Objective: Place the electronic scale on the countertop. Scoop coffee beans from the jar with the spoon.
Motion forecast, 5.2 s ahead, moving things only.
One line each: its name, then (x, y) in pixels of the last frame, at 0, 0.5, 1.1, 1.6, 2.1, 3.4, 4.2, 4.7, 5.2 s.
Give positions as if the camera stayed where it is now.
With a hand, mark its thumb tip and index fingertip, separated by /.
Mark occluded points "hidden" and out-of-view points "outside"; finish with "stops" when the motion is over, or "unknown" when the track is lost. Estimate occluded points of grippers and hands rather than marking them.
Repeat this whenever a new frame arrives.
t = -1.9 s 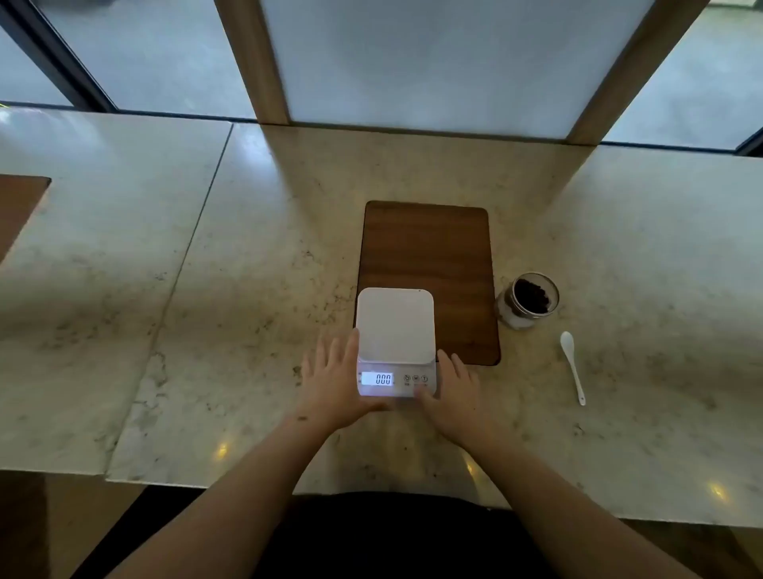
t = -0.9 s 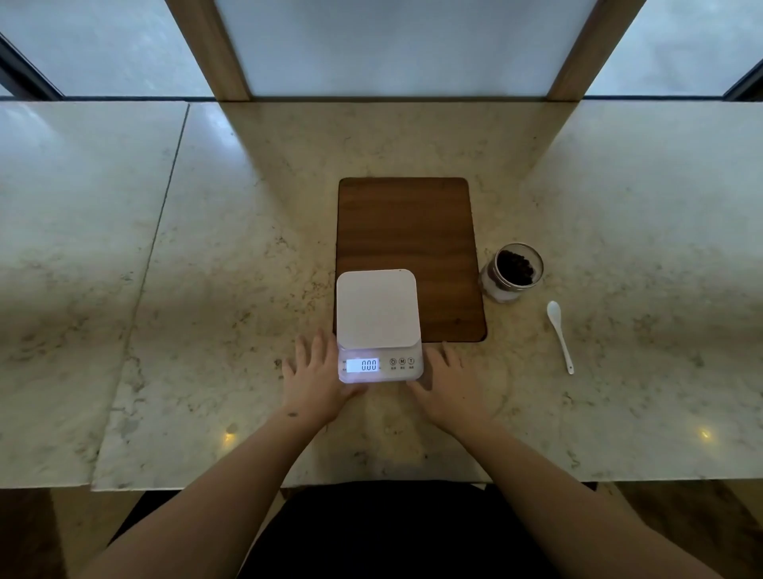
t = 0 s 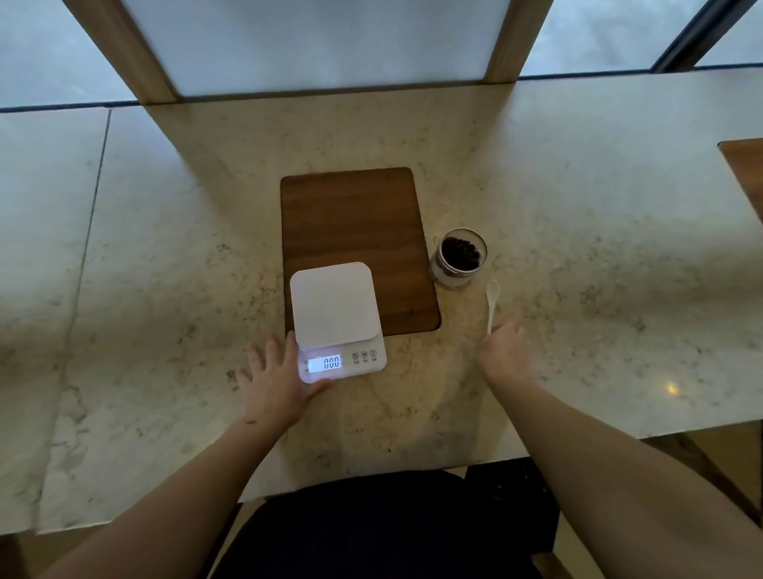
small white spoon: (491, 310) (500, 281) (484, 247) (482, 248) (475, 261) (472, 265) stops
right hand: (485, 341)/(499, 335) (501, 308)/(496, 312) (504, 260)/(499, 261) (505, 260)/(501, 265) (495, 268)/(491, 274) (486, 276)/(474, 279) (484, 279)/(471, 280) (484, 276)/(472, 281) (478, 279)/(467, 283)

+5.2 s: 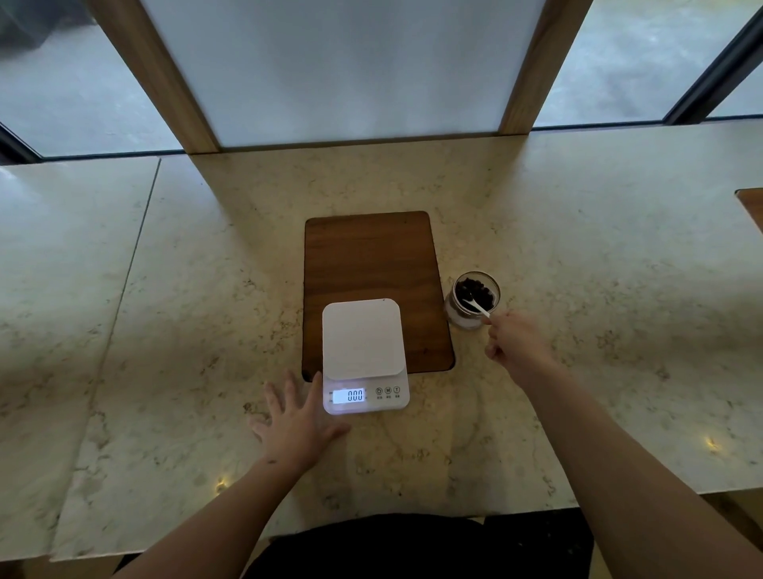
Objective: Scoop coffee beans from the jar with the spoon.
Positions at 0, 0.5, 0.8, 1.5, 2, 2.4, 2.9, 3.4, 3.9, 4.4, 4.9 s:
right hand: (493, 321)/(481, 324) (485, 326)/(473, 327) (492, 327)/(479, 327) (510, 311)/(504, 310) (505, 314)/(494, 320) (504, 318)/(491, 323) (502, 320)/(489, 323) (506, 321)/(491, 324) (509, 321)/(495, 323) (507, 313)/(493, 316) (509, 313)/(494, 318)

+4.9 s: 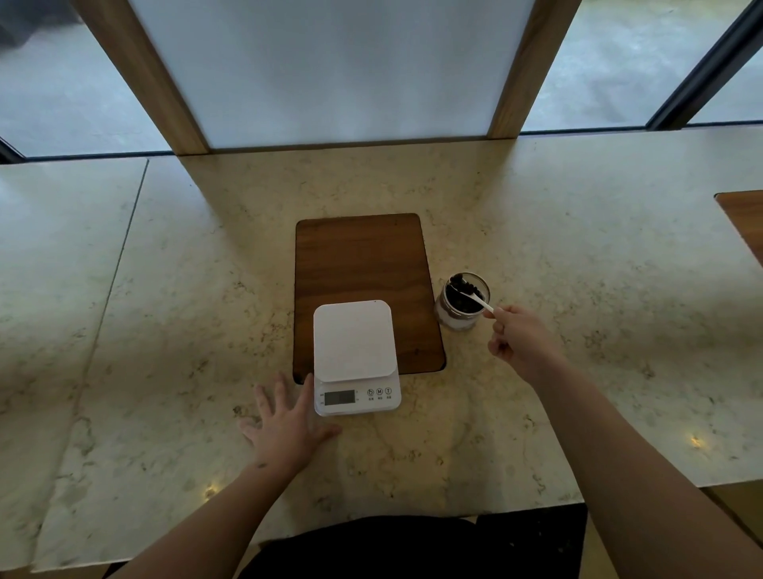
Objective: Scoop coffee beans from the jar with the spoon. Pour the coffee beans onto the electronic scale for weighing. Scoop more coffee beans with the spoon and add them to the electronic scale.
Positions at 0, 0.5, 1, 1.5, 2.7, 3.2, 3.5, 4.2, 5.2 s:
small white spoon: (478, 300) (453, 301) (405, 317) (382, 335) (377, 335) (384, 323) (408, 313) (494, 302) (478, 306)
spoonful of coffee beans: (459, 283) (433, 285) (386, 305) (363, 323) (354, 333) stops
right hand: (497, 313)/(482, 318) (472, 311)/(459, 316) (426, 327)/(413, 333) (402, 341)/(390, 351) (398, 342)/(389, 352) (408, 336)/(400, 346) (421, 330)/(412, 338) (506, 313)/(500, 320) (498, 305)/(490, 317)

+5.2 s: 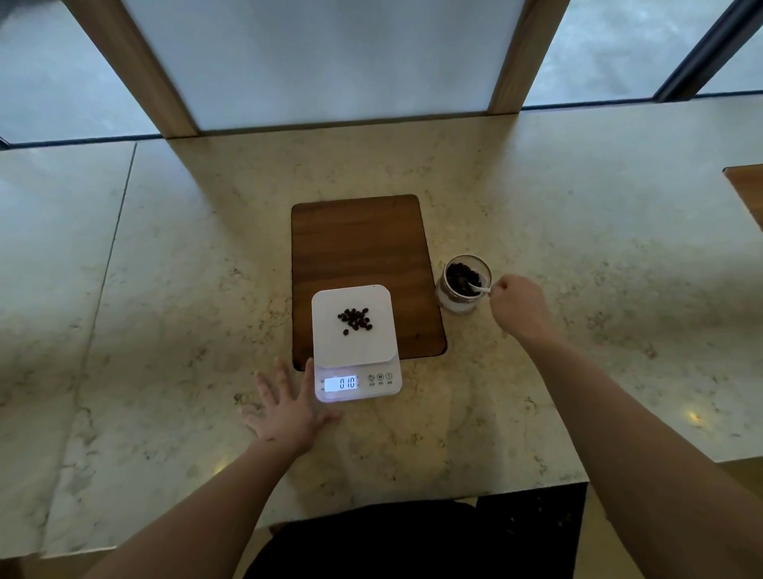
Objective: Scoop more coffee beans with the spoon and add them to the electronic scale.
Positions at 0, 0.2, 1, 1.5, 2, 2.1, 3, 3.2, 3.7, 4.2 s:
right hand: (501, 288)/(493, 301) (498, 291)/(489, 298) (498, 303)/(481, 305) (498, 305)/(483, 305) (500, 304)/(484, 306) (501, 304)/(485, 306) (500, 290)/(487, 298) (498, 293)/(485, 299) (498, 298)/(482, 302) (501, 300)/(485, 303)

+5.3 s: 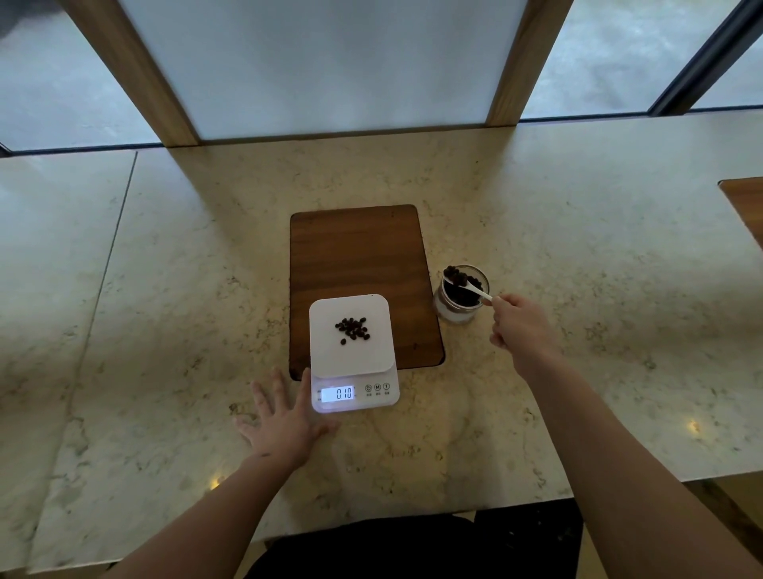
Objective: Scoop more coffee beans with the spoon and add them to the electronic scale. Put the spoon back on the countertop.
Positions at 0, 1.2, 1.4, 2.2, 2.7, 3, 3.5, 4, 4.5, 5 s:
small white spoon: (476, 290) (383, 324) (375, 331) (380, 327) (372, 325) (372, 322) (375, 325) (385, 326) (394, 351) (480, 356)
spoonful of coffee beans: (455, 276) (364, 315) (357, 323) (359, 323) (353, 327) stops
right hand: (498, 300)/(482, 303) (404, 326)/(391, 336) (397, 335)/(383, 344) (398, 329)/(391, 338) (389, 328)/(386, 337) (394, 337)/(391, 341) (397, 332)/(395, 343) (405, 331)/(400, 344) (414, 371)/(401, 379) (484, 375)/(476, 379)

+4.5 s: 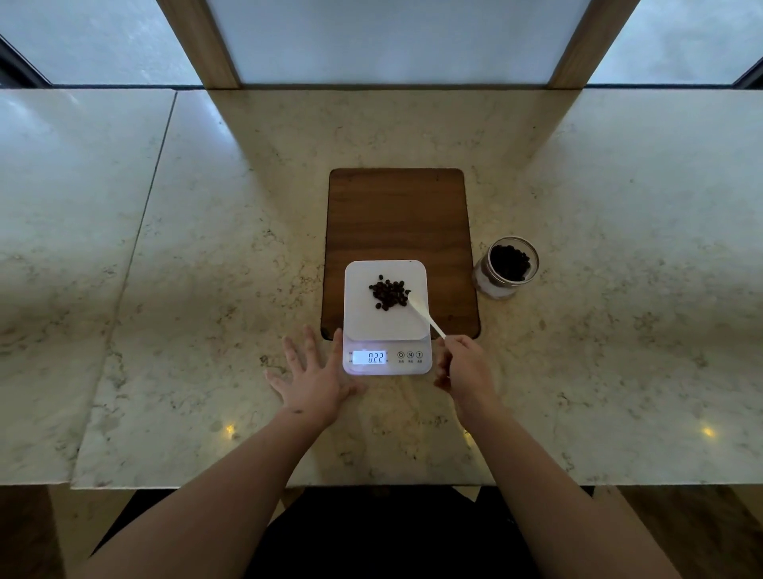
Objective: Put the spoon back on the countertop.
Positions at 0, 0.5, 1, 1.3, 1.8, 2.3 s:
small white spoon: (430, 320) (518, 334) (540, 301) (539, 298) (544, 300) (546, 300)
right hand: (450, 343)/(436, 349) (520, 354)/(512, 357) (543, 309)/(541, 320) (543, 314)/(542, 328) (547, 320)/(547, 326) (548, 318)/(549, 321)

